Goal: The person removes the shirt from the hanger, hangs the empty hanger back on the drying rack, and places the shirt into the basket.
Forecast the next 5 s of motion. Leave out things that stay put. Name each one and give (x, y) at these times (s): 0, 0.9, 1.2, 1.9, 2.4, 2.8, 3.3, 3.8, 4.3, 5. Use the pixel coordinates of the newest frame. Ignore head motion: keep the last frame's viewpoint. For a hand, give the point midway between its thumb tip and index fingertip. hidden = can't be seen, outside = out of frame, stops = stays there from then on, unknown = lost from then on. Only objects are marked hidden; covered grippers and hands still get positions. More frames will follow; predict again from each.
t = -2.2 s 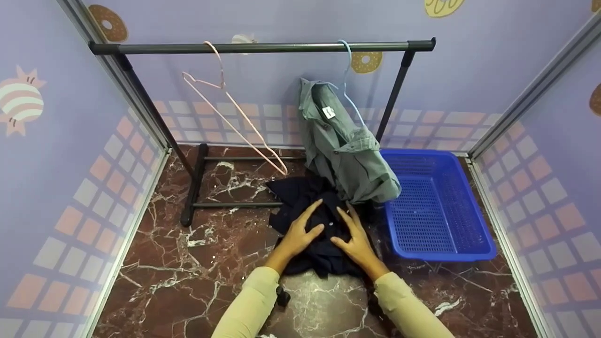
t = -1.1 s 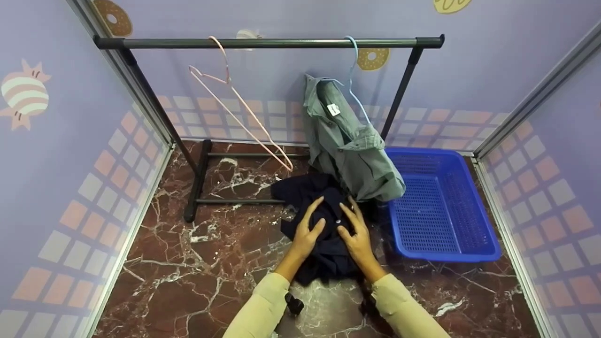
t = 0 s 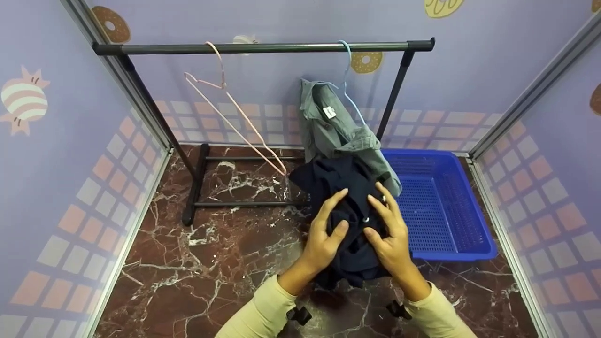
navy blue shirt: (351, 218) (430, 203) (459, 187) (446, 193) (428, 205) stops
left hand: (344, 201) (418, 197) (452, 183) (444, 161) (421, 178) (412, 187) (401, 203) (388, 227) (334, 224) (298, 217)
right hand: (364, 208) (448, 219) (487, 209) (461, 175) (435, 185) (431, 190) (406, 201) (394, 200) (391, 198) (389, 202)

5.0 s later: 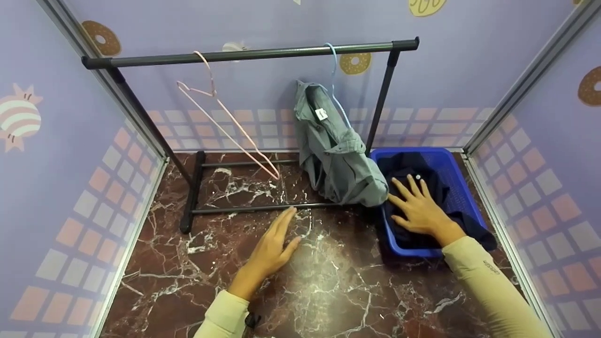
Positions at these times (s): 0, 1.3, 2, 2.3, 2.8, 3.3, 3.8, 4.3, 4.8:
left hand: (294, 220) (278, 213) (279, 215) (279, 216) (280, 217) (277, 218) stops
right hand: (385, 201) (436, 200) (432, 205) (452, 210) (431, 208) (421, 209) (408, 197) (384, 195) (391, 194)

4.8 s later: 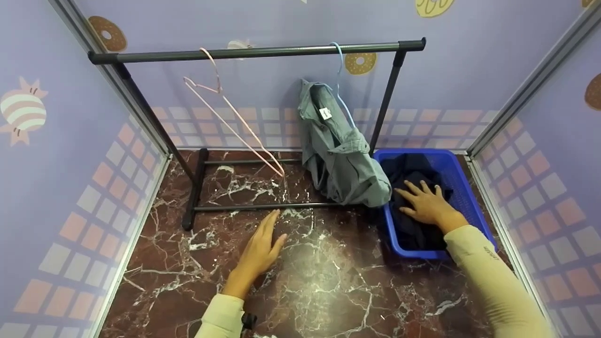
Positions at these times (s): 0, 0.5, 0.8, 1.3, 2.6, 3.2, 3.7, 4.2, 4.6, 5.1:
left hand: (278, 219) (277, 218) (274, 219) (274, 215) (284, 208) (288, 203) (297, 195) (308, 176) (314, 160) (318, 149)
right hand: (393, 195) (384, 198) (387, 199) (387, 201) (396, 174) (398, 172) (399, 157) (381, 147) (359, 142) (351, 134)

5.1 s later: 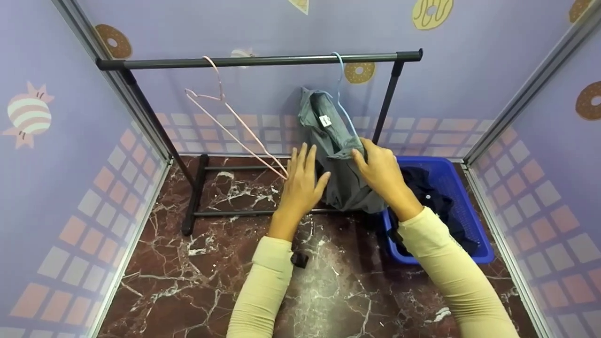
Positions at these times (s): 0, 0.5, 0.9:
left hand: (318, 155) (325, 152) (328, 144)
right hand: (351, 141) (360, 144) (368, 141)

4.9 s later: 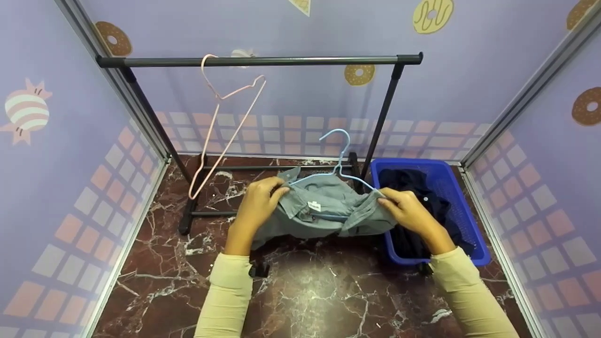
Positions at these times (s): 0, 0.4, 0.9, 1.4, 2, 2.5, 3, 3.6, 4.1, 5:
gray-green shirt: (324, 208) (321, 211) (321, 211) (321, 211) (322, 210) (321, 212) (319, 214) (319, 211) (317, 210) (312, 209)
light blue hanger: (336, 176) (335, 182) (337, 184) (337, 183) (338, 182) (337, 182) (333, 182) (332, 182) (328, 183) (315, 179)
left hand: (285, 183) (284, 190) (284, 192) (286, 191) (297, 184) (314, 180) (323, 181) (321, 182) (318, 182) (306, 176)

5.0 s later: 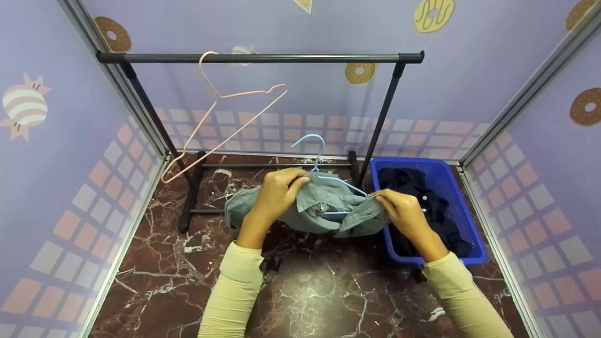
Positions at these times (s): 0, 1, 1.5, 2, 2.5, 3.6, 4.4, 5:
gray-green shirt: (312, 207) (309, 205) (308, 208) (315, 212) (314, 214) (316, 217) (316, 220) (319, 224)
light blue hanger: (316, 177) (301, 170) (304, 169) (320, 172) (326, 174) (354, 173) (390, 167) (389, 163)
left hand: (306, 174) (292, 165) (295, 164) (311, 166) (316, 165) (303, 172) (291, 186) (300, 195)
right hand: (372, 194) (377, 194) (366, 198) (364, 194) (358, 203) (388, 203) (415, 207) (407, 204)

